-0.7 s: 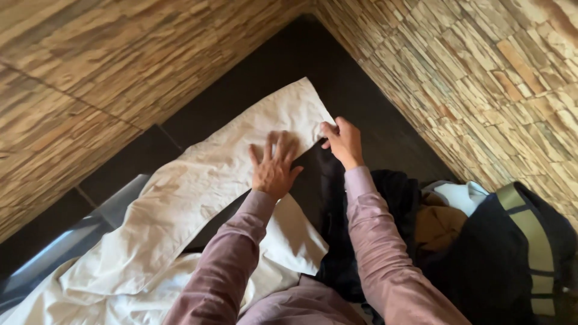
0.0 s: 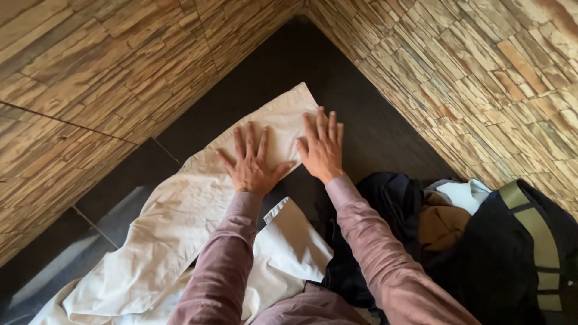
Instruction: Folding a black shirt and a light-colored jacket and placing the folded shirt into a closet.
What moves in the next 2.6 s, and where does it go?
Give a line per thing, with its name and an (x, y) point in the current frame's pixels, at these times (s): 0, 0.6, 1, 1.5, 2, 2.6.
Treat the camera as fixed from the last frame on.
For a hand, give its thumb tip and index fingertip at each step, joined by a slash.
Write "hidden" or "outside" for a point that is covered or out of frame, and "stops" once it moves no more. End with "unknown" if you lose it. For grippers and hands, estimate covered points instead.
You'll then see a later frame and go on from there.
light-colored jacket: (181, 226) (157, 254) (146, 268) (147, 271) (170, 249) (170, 243)
left hand: (295, 165)/(266, 128) (264, 174)/(235, 142) (240, 177)/(217, 151) (221, 182)/(195, 161) (242, 173)/(224, 151) (260, 157)/(246, 133)
right hand: (297, 140)/(307, 113) (255, 141)/(255, 121) (251, 139)/(252, 112) (259, 132)/(268, 104) (281, 123)/(287, 91) (259, 139)/(255, 110)

